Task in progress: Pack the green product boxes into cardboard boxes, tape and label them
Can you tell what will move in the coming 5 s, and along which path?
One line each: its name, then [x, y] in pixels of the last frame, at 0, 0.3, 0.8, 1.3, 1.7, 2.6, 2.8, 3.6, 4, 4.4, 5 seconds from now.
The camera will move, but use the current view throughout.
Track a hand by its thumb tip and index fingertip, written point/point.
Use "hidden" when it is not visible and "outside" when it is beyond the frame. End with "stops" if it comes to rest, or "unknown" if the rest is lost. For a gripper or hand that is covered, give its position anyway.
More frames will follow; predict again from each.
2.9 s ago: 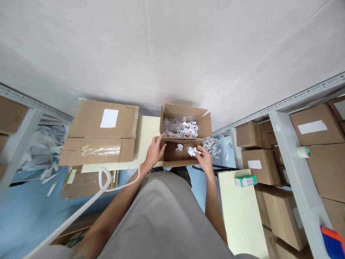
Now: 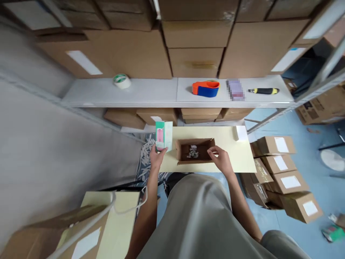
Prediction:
small cardboard box: [195, 151] [194, 153] [195, 152] [195, 149] [195, 149] [115, 223] outside outside outside outside outside
green product box: [163, 135] [182, 140] [195, 149] [196, 147] [195, 147] [113, 220] outside outside outside outside outside
crumpled white paper wad: hidden hidden hidden hidden hidden hidden hidden hidden hidden [72, 236] outside
left hand: [166, 148]/[160, 143] [173, 155]/[169, 142] [181, 156]/[188, 145] [181, 151]/[182, 138] [176, 148]/[176, 147] [98, 258]/[100, 253] outside outside outside outside outside
right hand: [208, 149]/[208, 152] [201, 146]/[202, 135] [206, 154]/[204, 142] [211, 150]/[210, 139] [214, 145]/[214, 148] [125, 194]/[132, 192] [98, 226]/[107, 222] [56, 251]/[57, 244] [85, 236]/[84, 231] [82, 238]/[80, 232] outside/[48, 256]

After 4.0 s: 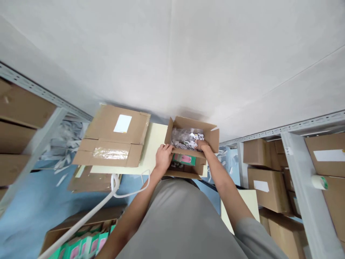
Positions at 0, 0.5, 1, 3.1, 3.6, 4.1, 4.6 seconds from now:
crumpled white paper wad: hidden [196, 139] [198, 138] [191, 163] [191, 163] [193, 165] hidden
left hand: [170, 152]/[175, 150] [171, 151]/[174, 150] [171, 151]/[175, 150] [170, 153]/[175, 152] [170, 153]/[174, 152] [172, 154]/[174, 148] [167, 163]/[163, 155]
right hand: [196, 149]/[195, 144] [195, 147]/[195, 142] [200, 142]/[202, 141] [175, 145]/[177, 142] [173, 141]/[175, 139] [198, 160]/[195, 159] [196, 166]/[196, 164]

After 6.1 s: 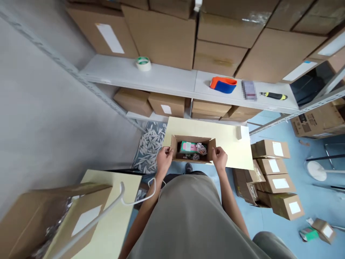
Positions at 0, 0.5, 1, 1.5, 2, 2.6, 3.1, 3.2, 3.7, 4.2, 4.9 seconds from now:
small cardboard box: [192, 150] [205, 140] [205, 140] [203, 144] [203, 141] [202, 141] [205, 136] [204, 136] [203, 137] [205, 138] [206, 139]
green product box: [191, 147] [202, 140] [201, 141] [201, 144] hidden hidden hidden hidden hidden hidden hidden
orange and blue tape dispenser: [223, 85] [223, 85] [223, 85] [223, 85] [223, 85] [223, 85] [223, 85] [223, 85] [223, 85] [219, 85] [217, 104]
crumpled white paper wad: [203, 150] [212, 144] [211, 143] hidden hidden hidden hidden hidden hidden hidden hidden
crumpled white paper wad: [199, 147] [209, 140] [209, 140] hidden hidden hidden hidden hidden hidden hidden hidden
left hand: [172, 150]/[171, 149] [184, 144]/[182, 142] [191, 146]/[186, 139] [198, 159]/[194, 141] [190, 141]/[189, 136] [187, 137]/[186, 138] [188, 134]/[186, 136] [188, 134]/[187, 136] [188, 133]/[186, 136] [204, 100]/[206, 99] [200, 129]/[201, 130]
right hand: [213, 147]/[214, 153] [220, 142]/[220, 144] [218, 131]/[218, 131] [214, 141]/[213, 140] [214, 141]/[214, 143] [215, 142]/[213, 139] [217, 136]/[213, 134] [217, 135]/[212, 134] [215, 135]/[211, 135] [224, 88]/[225, 80] [217, 110]/[219, 106]

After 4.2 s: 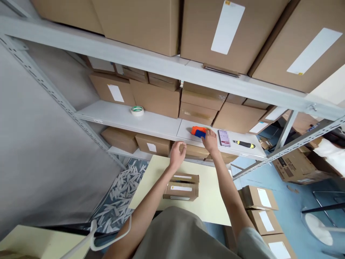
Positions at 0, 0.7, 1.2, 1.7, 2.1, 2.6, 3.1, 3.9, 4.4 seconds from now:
orange and blue tape dispenser: [201, 132] [199, 148] [185, 177] [186, 183] [185, 188] [184, 191] [192, 181] [187, 181] [187, 183]
left hand: [184, 146]/[185, 146] [179, 174]/[181, 175] [179, 188]/[179, 186] [174, 182]/[173, 185] [171, 181]/[173, 185] [175, 182]/[174, 185] [164, 174]/[162, 177] [166, 182]/[166, 185] [171, 175]/[171, 171]
right hand: [203, 137]/[204, 130] [197, 155]/[200, 150] [181, 183]/[182, 180] [182, 188]/[182, 185] [182, 192]/[184, 192] [182, 198]/[186, 196] [192, 186]/[198, 185] [185, 187]/[193, 183] [184, 189]/[193, 186]

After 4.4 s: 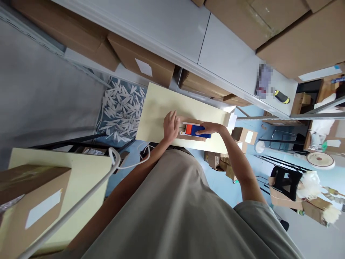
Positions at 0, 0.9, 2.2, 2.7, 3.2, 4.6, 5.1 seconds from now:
small cardboard box: [191, 129] [192, 128] [190, 127] [189, 127] [190, 128] [185, 116] [185, 116]
orange and blue tape dispenser: [198, 131] [236, 133] [215, 131] [217, 133] [217, 133] [211, 140] [214, 148]
left hand: [178, 119]/[176, 111] [183, 119]/[179, 111] [184, 122]/[172, 111] [187, 126]/[174, 121] [177, 129]/[175, 123] [209, 136]/[203, 134] [210, 142]/[206, 141]
right hand: [194, 136]/[202, 133] [230, 137]/[233, 139] [212, 134]/[212, 132] [197, 128]/[201, 128] [200, 132]/[199, 130] [211, 144]/[209, 143] [215, 152]/[211, 149]

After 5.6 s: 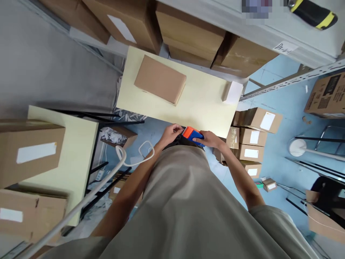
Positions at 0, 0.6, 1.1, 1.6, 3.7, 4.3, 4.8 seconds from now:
small cardboard box: [160, 80] [160, 80] [160, 80] [160, 79] [162, 82] [161, 83] [153, 87]
orange and blue tape dispenser: [194, 136] [193, 124] [192, 107] [191, 111] [171, 105] [203, 109] [180, 105]
left hand: [184, 129]/[182, 130] [167, 120]/[167, 121] [164, 101]/[164, 102] [170, 93]/[165, 90] [183, 90]/[179, 73] [178, 95]/[172, 74] [165, 109]/[168, 90]
right hand: [192, 139]/[199, 140] [193, 130]/[199, 122] [186, 112]/[195, 105] [186, 115]/[193, 111] [170, 114]/[167, 112] [199, 113]/[204, 111] [180, 110]/[181, 105]

